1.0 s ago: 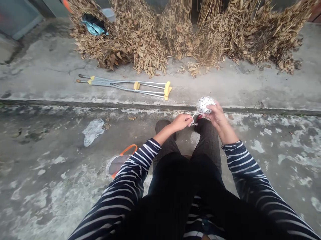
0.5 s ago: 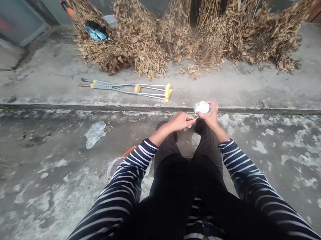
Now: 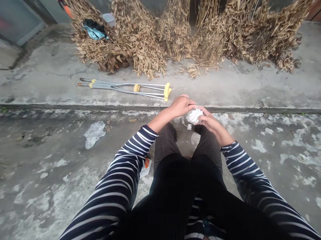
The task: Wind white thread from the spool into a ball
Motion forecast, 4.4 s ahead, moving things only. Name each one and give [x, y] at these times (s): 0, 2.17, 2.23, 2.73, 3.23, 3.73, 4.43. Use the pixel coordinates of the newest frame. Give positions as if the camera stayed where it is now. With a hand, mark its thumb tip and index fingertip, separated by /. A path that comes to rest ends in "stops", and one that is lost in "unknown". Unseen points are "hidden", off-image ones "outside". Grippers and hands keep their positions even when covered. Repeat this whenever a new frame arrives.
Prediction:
white thread ball: [195, 116] [203, 112] [205, 109] [204, 112] [203, 127] [204, 104] [197, 122]
left hand: [196, 106]/[193, 110] [195, 113]/[192, 119] [195, 115]/[192, 121] [196, 120]/[193, 125] [198, 118]/[194, 123] [200, 121]/[197, 126] [195, 113]/[191, 120]
right hand: [197, 118]/[197, 110] [207, 117]/[204, 106] [207, 116]/[207, 103] [202, 119]/[204, 105] [210, 129]/[201, 122] [198, 112]/[209, 99] [201, 129]/[197, 110]

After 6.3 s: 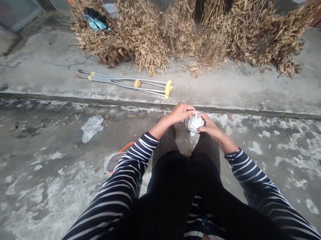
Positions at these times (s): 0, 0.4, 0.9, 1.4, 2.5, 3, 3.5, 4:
white thread ball: [195, 123] [195, 121] [206, 108] [198, 120] [204, 109] [196, 117] [198, 113] [210, 101]
left hand: [194, 113]/[193, 117] [195, 115]/[195, 117] [197, 126]/[192, 132] [195, 112]/[191, 117] [197, 124]/[192, 129] [195, 110]/[192, 114] [194, 109]/[193, 113] [198, 115]/[195, 120]
right hand: [197, 129]/[196, 117] [200, 125]/[198, 114] [200, 114]/[212, 104] [200, 127]/[200, 116] [197, 113]/[209, 105] [196, 121]/[198, 112] [203, 115]/[199, 106] [203, 108]/[214, 97]

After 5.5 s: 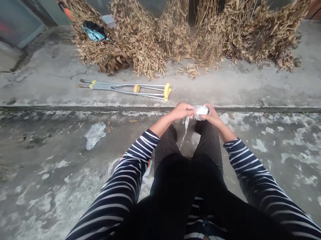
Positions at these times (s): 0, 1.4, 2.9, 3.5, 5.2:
white thread ball: [201, 112] [199, 111] [201, 116] [199, 116] [197, 124]
left hand: [196, 113]/[194, 117] [194, 121]/[190, 126] [193, 115]/[191, 119] [193, 117]/[193, 121] [195, 119]/[194, 123]
right hand: [200, 117]/[203, 108] [195, 117]/[203, 107] [197, 118]/[201, 112] [204, 119]/[200, 110] [199, 125]/[196, 119]

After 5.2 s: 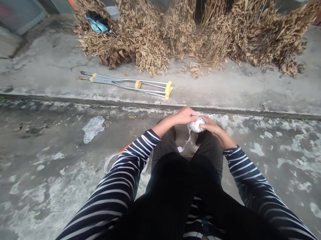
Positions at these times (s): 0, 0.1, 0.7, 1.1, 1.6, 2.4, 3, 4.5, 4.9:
white thread ball: [197, 125] [197, 126] [208, 109] [198, 125] [204, 120] [208, 108] [199, 131] [204, 102] [202, 112]
left hand: [196, 119]/[194, 123] [197, 118]/[196, 121] [199, 125]/[194, 130] [197, 120]/[193, 124] [196, 114]/[193, 118] [198, 123]/[195, 128] [197, 123]/[193, 127] [200, 122]/[196, 127] [199, 111]/[196, 116]
right hand: [199, 126]/[196, 119] [201, 128]/[196, 121] [206, 112]/[211, 105] [200, 128]/[196, 120] [211, 124]/[203, 109] [204, 113]/[211, 101] [203, 132]/[195, 125] [200, 109]/[206, 94] [198, 119]/[199, 107]

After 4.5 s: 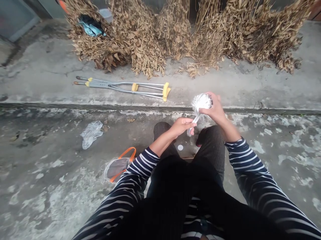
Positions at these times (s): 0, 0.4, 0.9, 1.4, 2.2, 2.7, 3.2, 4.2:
white thread ball: [202, 103] [200, 113] [192, 123] [195, 124] [199, 130] [196, 132] [196, 131] [200, 120]
small white plastic spool: [180, 147] [180, 147] [180, 147] [180, 147] hidden hidden [182, 137] [187, 104]
left hand: [199, 125]/[195, 129] [197, 113]/[194, 119] [193, 109]/[192, 116] [197, 111]/[195, 116] [188, 131]/[185, 134] unknown
right hand: [198, 110]/[203, 95] [197, 120]/[197, 108] [196, 126]/[194, 119] [198, 124]/[197, 119] [200, 126]/[198, 127] [196, 129]/[197, 130] [196, 128]/[198, 130] [203, 124]/[203, 114]

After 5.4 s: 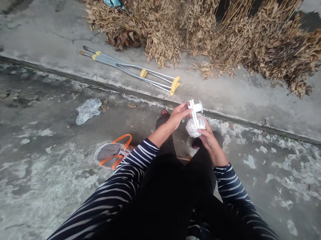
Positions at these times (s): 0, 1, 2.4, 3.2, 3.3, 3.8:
small white plastic spool: [196, 107] [193, 113] [196, 116] [209, 113] stops
left hand: [193, 110]/[193, 105] [191, 111]/[193, 108] [196, 113]/[195, 111] [205, 114]/[207, 104] [205, 115]/[207, 105] [204, 117]/[206, 106]
right hand: [197, 130]/[199, 118] [191, 131]/[194, 121] [192, 127]/[193, 127] [207, 111]/[207, 110] [207, 111]/[207, 113] [206, 113]/[207, 105]

